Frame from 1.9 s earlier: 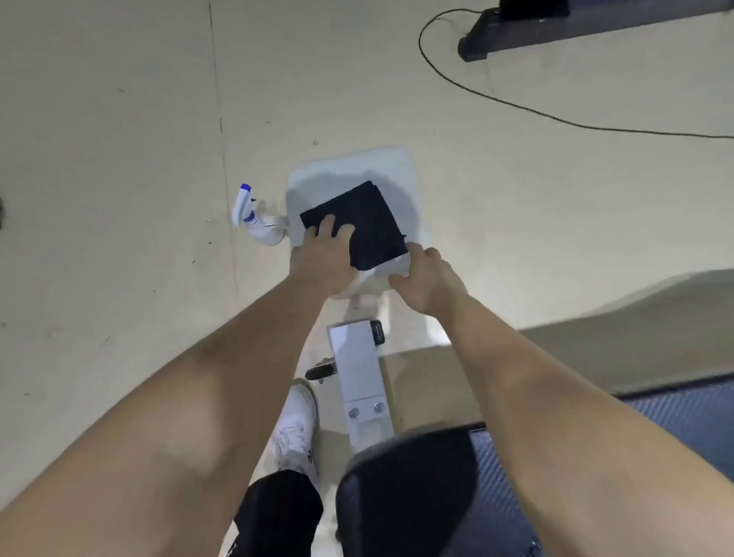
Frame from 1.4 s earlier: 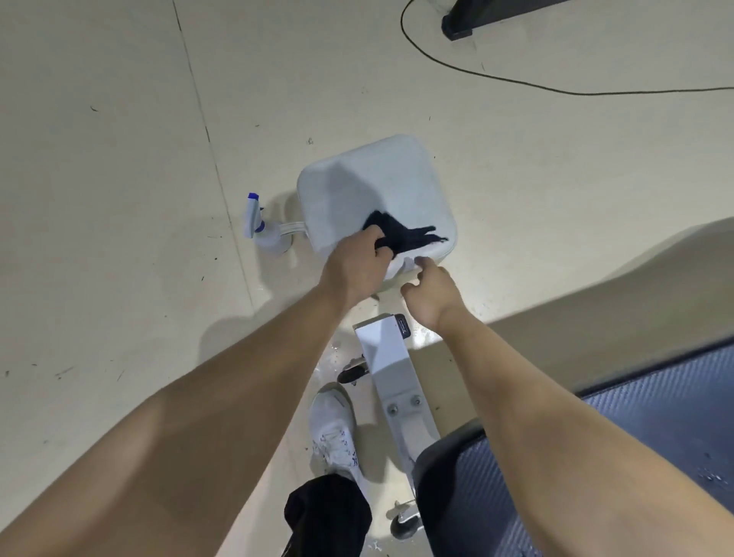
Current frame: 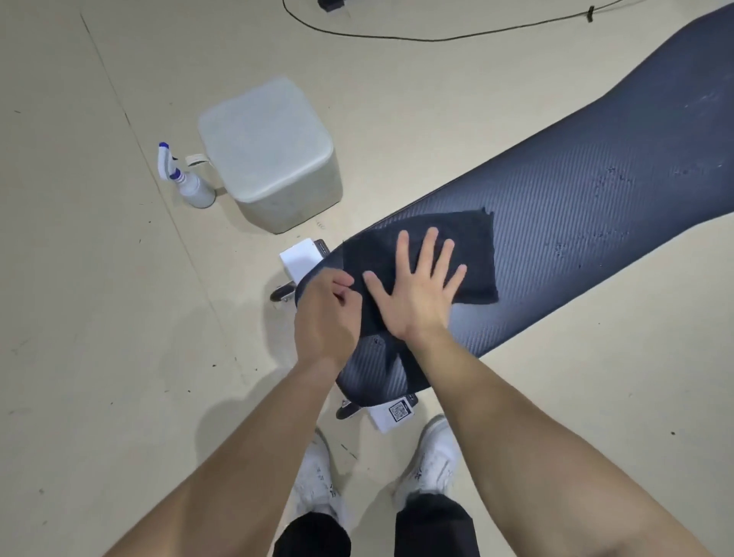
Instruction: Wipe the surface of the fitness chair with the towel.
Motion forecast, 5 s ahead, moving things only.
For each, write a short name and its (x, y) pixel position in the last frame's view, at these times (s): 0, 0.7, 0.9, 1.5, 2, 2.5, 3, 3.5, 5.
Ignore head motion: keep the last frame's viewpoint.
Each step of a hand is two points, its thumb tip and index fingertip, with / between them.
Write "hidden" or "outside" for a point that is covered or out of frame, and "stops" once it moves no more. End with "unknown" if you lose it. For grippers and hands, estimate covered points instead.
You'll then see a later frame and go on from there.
black towel: (422, 266) (522, 235) (609, 221) (378, 305) (502, 185) (593, 229) (552, 226) (678, 124) (693, 53)
left hand: (347, 290)/(350, 281) (425, 284)/(431, 277) (492, 270)/(495, 262) (384, 291)/(388, 293) (517, 209)/(511, 180) (562, 254)/(557, 247) (526, 246)/(523, 220) (659, 164)/(668, 115) (694, 83)/(681, 46)
right hand: (374, 273)/(406, 235) (502, 251)/(507, 211) (586, 231)/(604, 197) (380, 333)/(352, 327) (486, 210)/(485, 161) (557, 254)/(576, 217) (534, 254)/(534, 222) (674, 134)/(684, 99) (702, 56)/(697, 22)

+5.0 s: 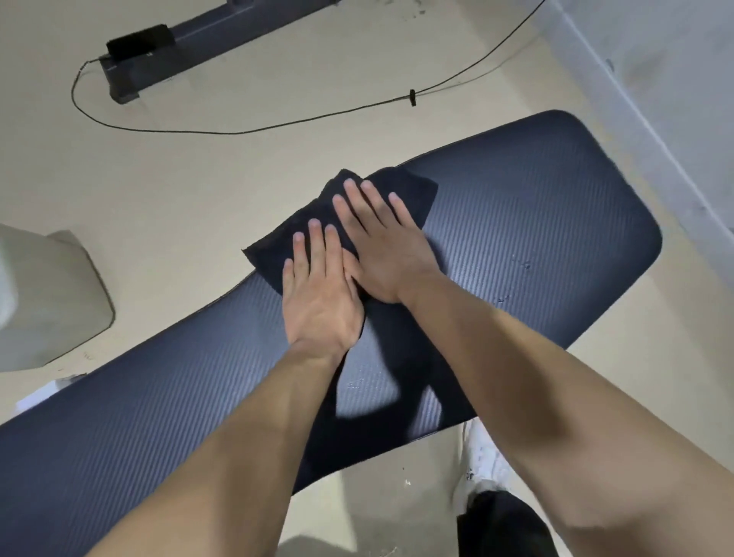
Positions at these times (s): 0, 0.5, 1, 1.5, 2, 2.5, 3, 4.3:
black towel: (342, 235) (545, 222) (376, 254) (369, 374) (585, 228) (530, 159) (571, 276) (381, 196)
left hand: (340, 276)/(322, 230) (519, 263)/(517, 215) (357, 310)/(340, 258) (362, 442)/(341, 387) (567, 278)/(558, 228) (519, 203)/(501, 158) (554, 339)/(552, 283) (366, 245)/(335, 199)
right hand: (345, 244)/(346, 196) (528, 234)/(551, 190) (360, 276)/(385, 229) (369, 406)/(374, 353) (574, 250)/(586, 213) (518, 178)/(528, 138) (569, 306)/(589, 270) (358, 212)/(372, 170)

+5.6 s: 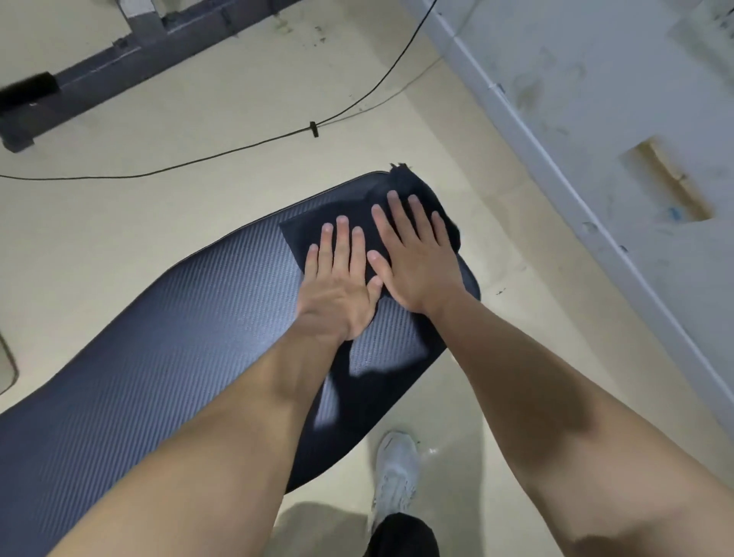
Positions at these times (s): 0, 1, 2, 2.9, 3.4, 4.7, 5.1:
black towel: (373, 230) (379, 206) (324, 212) (320, 235) (199, 301) (73, 418) outside
left hand: (374, 271)/(349, 226) (410, 218)/(378, 181) (358, 207)/(302, 191) (345, 204)/(299, 236) (231, 279)/(171, 308) (102, 372)/(53, 438) outside
right hand: (375, 250)/(383, 208) (401, 185)/(400, 211) (326, 180)/(350, 200) (311, 198)/(330, 205) (179, 262)/(209, 261) (30, 397)/(72, 383) outside

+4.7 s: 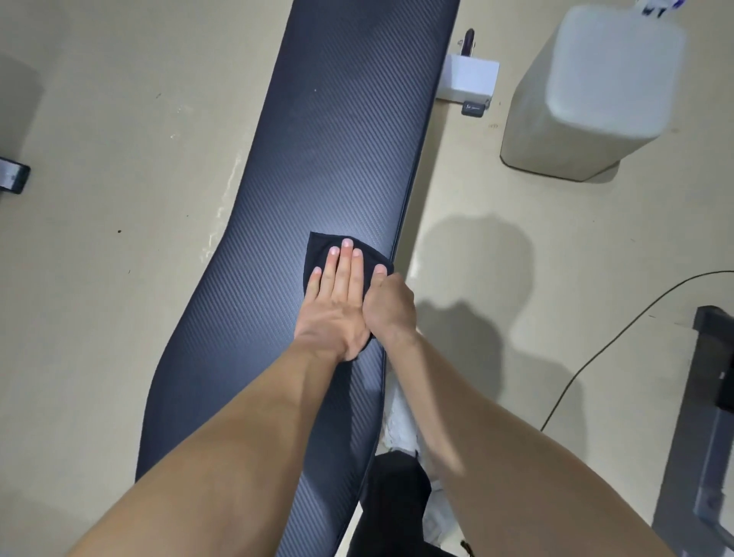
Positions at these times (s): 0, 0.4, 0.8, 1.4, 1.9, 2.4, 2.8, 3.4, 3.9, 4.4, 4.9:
black towel: (347, 273) (373, 158) (393, 83) (352, 254) (377, 164) (415, 13) outside outside (342, 53) (295, 10) outside
left hand: (364, 310)/(348, 253) (383, 199)/(377, 138) (408, 121)/(399, 63) (363, 290)/(349, 231) (391, 206)/(379, 144) (434, 48)/outside outside outside (376, 97)/(318, 63) (306, 40)/(281, 44) outside
right hand: (386, 264)/(374, 289) (412, 160)/(398, 187) (432, 82)/(422, 111) (381, 250)/(391, 255) (413, 159)/(400, 188) (446, 13)/(431, 45) outside outside (349, 43)/(325, 52) outside/(275, 12) outside

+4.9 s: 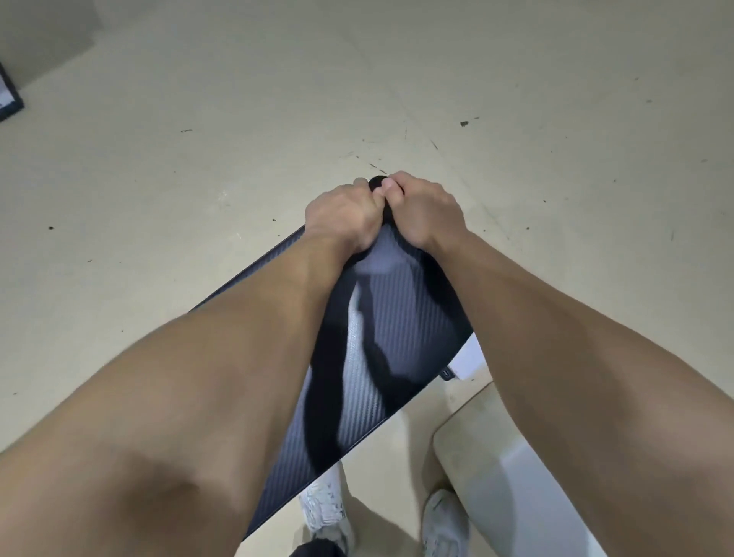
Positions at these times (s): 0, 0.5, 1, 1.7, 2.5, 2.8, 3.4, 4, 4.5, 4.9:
black towel: (381, 201) (458, 243) (472, 257) (361, 213) (251, 271) (350, 207) (370, 201) (261, 257) (328, 209) (167, 334)
left hand: (373, 186)/(358, 195) (465, 241)/(437, 243) (478, 256)/(454, 245) (348, 208)/(339, 212) (232, 280)/(228, 284) (351, 222)/(331, 210) (361, 226)/(350, 203) (252, 267)/(240, 264) (339, 216)/(302, 211) (153, 334)/(143, 342)
right hand: (389, 181)/(385, 196) (476, 247)/(465, 273) (493, 269)/(469, 280) (376, 188)/(376, 188) (252, 254)/(269, 257) (362, 196)/(369, 206) (380, 187)/(384, 199) (261, 240)/(275, 259) (334, 198)/(350, 215) (155, 324)/(174, 335)

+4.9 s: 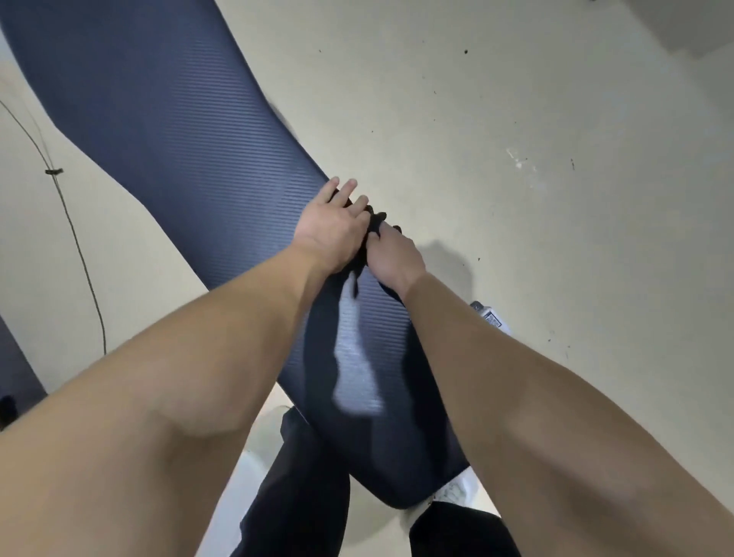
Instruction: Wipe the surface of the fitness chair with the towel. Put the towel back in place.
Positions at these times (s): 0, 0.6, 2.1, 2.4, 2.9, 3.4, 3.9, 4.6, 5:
black towel: (367, 235) (394, 316) (425, 452) (473, 414) (410, 317) (305, 233) (342, 321) (169, 364) (122, 437)
left hand: (367, 230)/(360, 212) (391, 377)/(378, 333) (443, 493)/(440, 460) (501, 448)/(491, 457) (414, 354)/(387, 321) (325, 256)/(274, 252) (371, 342)/(354, 364) (127, 438)/(121, 425) outside
right hand: (374, 233)/(366, 236) (422, 341)/(401, 295) (457, 478)/(417, 460) (496, 431)/(463, 394) (425, 321)/(419, 305) (319, 231)/(318, 181) (365, 327)/(349, 329) (62, 236)/(143, 197) (182, 361)/(205, 282)

